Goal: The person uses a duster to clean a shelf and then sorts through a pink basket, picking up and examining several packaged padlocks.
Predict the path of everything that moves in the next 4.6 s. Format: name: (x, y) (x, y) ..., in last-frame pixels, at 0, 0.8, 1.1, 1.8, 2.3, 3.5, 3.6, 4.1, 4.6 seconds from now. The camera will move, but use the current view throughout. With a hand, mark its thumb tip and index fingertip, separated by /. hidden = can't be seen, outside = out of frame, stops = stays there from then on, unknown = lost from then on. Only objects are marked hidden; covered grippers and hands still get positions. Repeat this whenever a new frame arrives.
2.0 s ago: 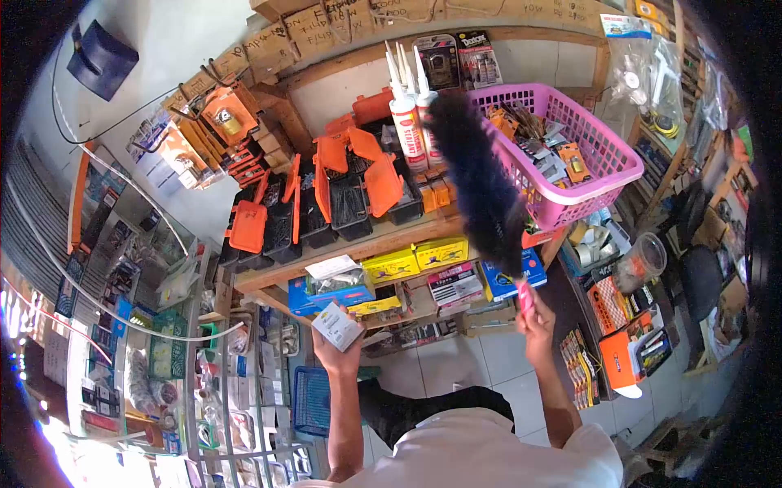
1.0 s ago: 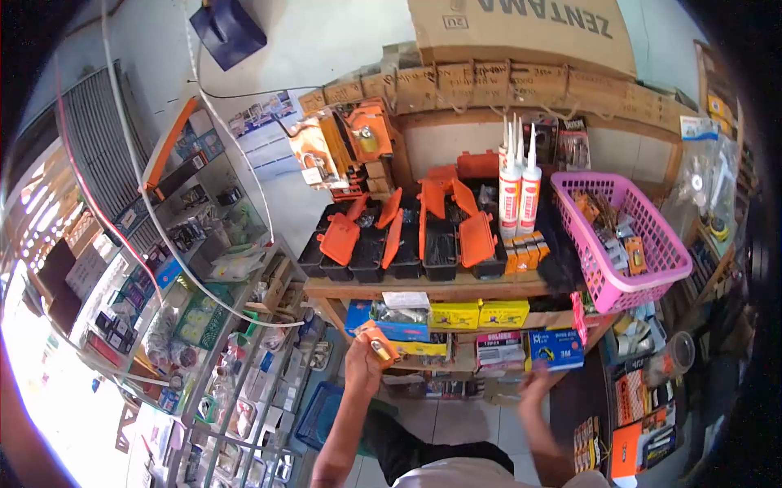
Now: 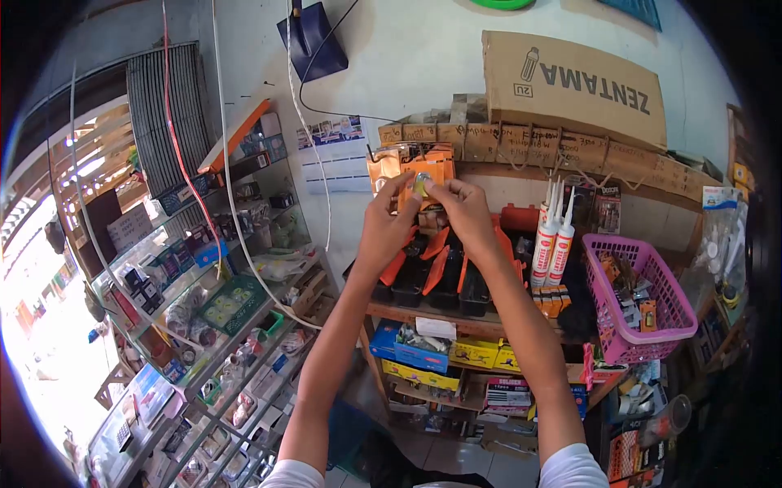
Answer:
dark feather duster with pink handle: (578, 317) (578, 317) (578, 317) (578, 317) (578, 317) (578, 317) (578, 316) (570, 347) (453, 430)
orange padlock pack: (648, 315) (648, 315) (648, 315) (648, 315) (655, 309) (497, 427) (492, 428) (464, 427) (427, 417)
left hand: (416, 197)/(410, 175) (446, 173)/(421, 143) (429, 156)/(419, 138) (415, 155)/(416, 150) (418, 171)/(414, 160) (488, 403)/(520, 417) (482, 403)/(514, 416) (451, 407)/(482, 416) (423, 391)/(449, 392)
right hand: (430, 184)/(430, 200) (456, 225)/(474, 239) (570, 293)/(584, 299) (650, 308)/(650, 301) (663, 298)/(666, 296) (603, 363)/(585, 370) (605, 353)/(584, 361) (558, 411)/(559, 402) (478, 468)/outside

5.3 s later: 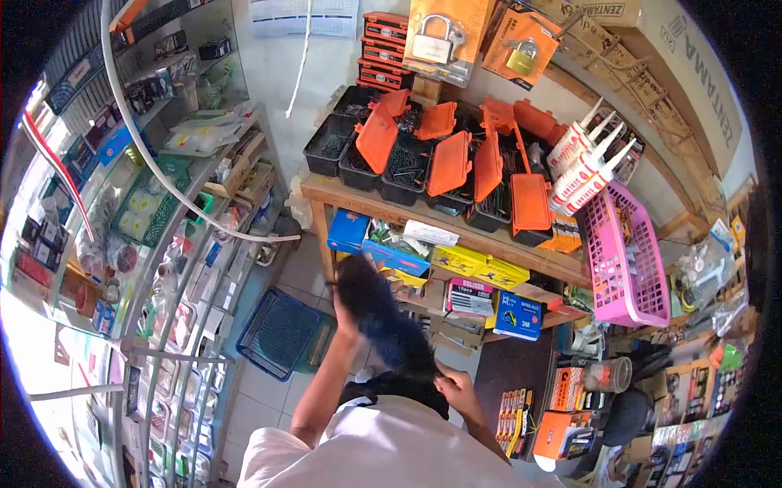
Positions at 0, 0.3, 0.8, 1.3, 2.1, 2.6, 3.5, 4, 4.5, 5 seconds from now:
dark feather duster with pink handle: (389, 327) (399, 312) (397, 320) (404, 326) (406, 334) (407, 343) (406, 317) (443, 294) (476, 289) (506, 300)
orange padlock pack: (365, 307) (346, 290) (345, 280) (357, 292) (359, 306) (359, 303) (362, 294) (400, 265) (440, 264) (454, 289)
left hand: (360, 274)/(372, 263) (338, 273)/(363, 261) (341, 273)/(371, 258) (342, 276)/(371, 262) (344, 292)/(374, 280) (349, 300)/(376, 291) (346, 277)/(373, 264) (364, 248)/(402, 231) (413, 246)/(448, 238) (432, 266)/(465, 265)
right hand: (438, 378)/(433, 358) (444, 371)/(438, 352) (440, 378)/(436, 363) (441, 385)/(437, 375) (433, 402)/(429, 393) (439, 396)/(434, 395) (441, 382)/(439, 384) (458, 367)/(457, 369) (474, 369)/(473, 380) (515, 380)/(519, 362)

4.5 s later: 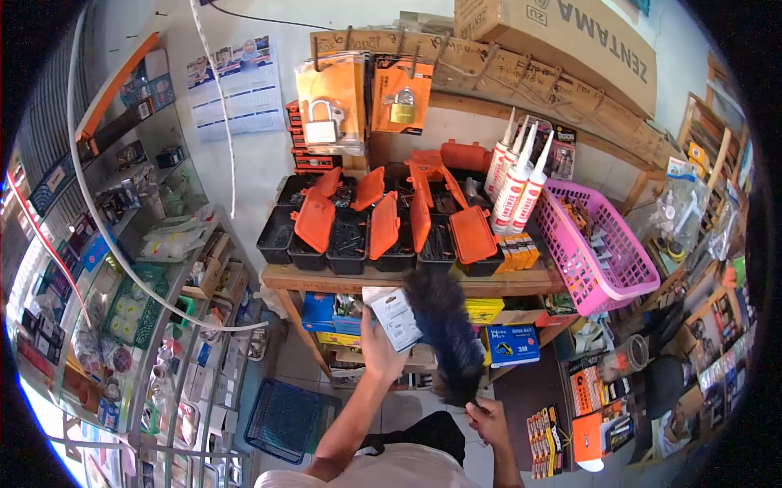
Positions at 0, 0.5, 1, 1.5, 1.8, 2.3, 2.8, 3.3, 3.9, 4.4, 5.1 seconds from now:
dark feather duster with pink handle: (446, 332) (477, 333) (549, 269) (541, 249) (542, 249) (549, 255) stops
orange padlock pack: (396, 318) (418, 338) (376, 356) (386, 337) (397, 309) (409, 131) (414, 93) (401, 102) stops
yellow padlock pack: hidden hidden hidden hidden hidden hidden hidden hidden hidden (576, 225) (618, 273)
left hand: (366, 309)/(398, 293) (391, 322)/(422, 313) (358, 338)/(384, 334) (381, 322)/(389, 312) (382, 292)/(384, 290) (388, 108)/(380, 86) (411, 109)/(400, 89) (420, 153)/(383, 145) (593, 256)/(578, 228) (608, 296)/(595, 254) (614, 310)/(611, 286)
right hand: (466, 406)/(470, 416) (511, 403)/(510, 385) (562, 315)/(563, 304) (549, 279)/(550, 270) (552, 281)/(557, 265) (437, 155)/(428, 166) (447, 111)/(444, 131) (418, 117)/(412, 131) (613, 220)/(616, 223) (584, 219)/(587, 223) (651, 277)/(649, 285)

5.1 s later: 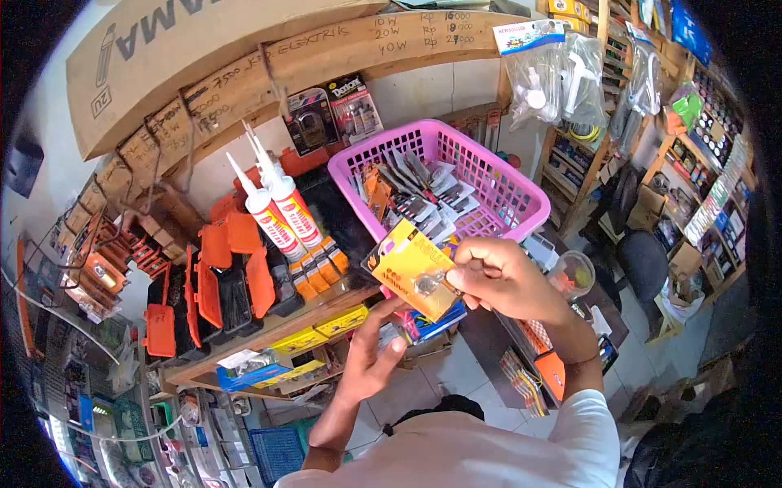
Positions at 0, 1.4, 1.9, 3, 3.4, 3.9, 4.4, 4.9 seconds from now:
yellow padlock pack: (415, 270) hidden hidden (449, 175) (438, 213) stops
small orange padlock pack: hidden hidden (446, 166) (473, 224) stops
left hand: (405, 340)/(400, 300) (386, 338)/(391, 321) (365, 344)/(369, 326) (374, 344)/(377, 330) (380, 341)/(383, 328) (387, 336)/(391, 327) (385, 336)/(390, 329) (381, 340)/(385, 332)
right hand: (453, 278)/(462, 285) (397, 152)/(406, 153) (445, 153)/(435, 148) (445, 163)/(434, 158) (418, 205)/(402, 194) (406, 181)/(400, 167) (416, 198)/(397, 165) (434, 165)/(410, 153)

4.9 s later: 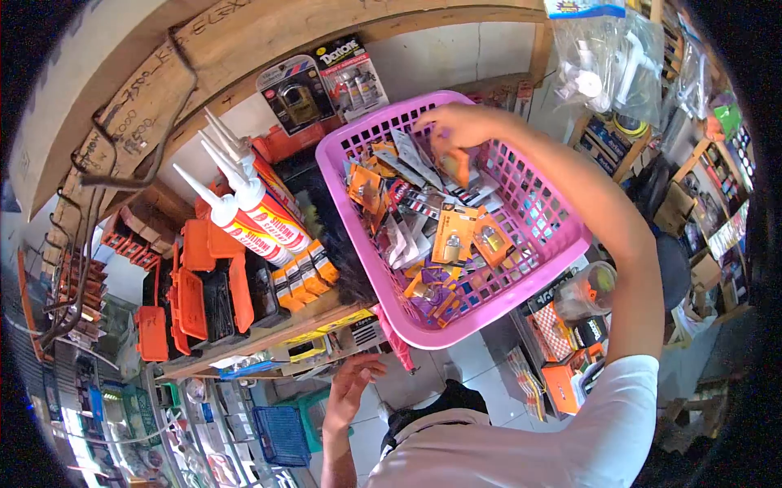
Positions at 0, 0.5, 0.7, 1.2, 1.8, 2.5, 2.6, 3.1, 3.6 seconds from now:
small orange padlock pack: (453, 163) (481, 190) (481, 190) (481, 190) hidden hidden hidden hidden hidden
small orange padlock pack: hidden hidden hidden hidden (492, 174) (497, 206) stops
yellow-orange padlock pack: hidden hidden hidden hidden (470, 150) (486, 166) (477, 150) (404, 189) (411, 191)
left hand: (370, 372)/(376, 358) (366, 373)/(372, 359) (363, 375)/(370, 361) (362, 379)/(370, 364) (361, 381)/(369, 367) (352, 387)/(362, 373) (352, 388)/(362, 374) (358, 388)/(367, 373) (352, 396)/(360, 382)
right hand: (449, 153)/(420, 135) (442, 158)/(421, 135) (428, 178)/(400, 151) (423, 148)/(431, 142) (483, 148)/(470, 140) (492, 157)/(486, 152) (490, 144)/(486, 143) (418, 183)/(418, 188) (497, 178)/(485, 175)

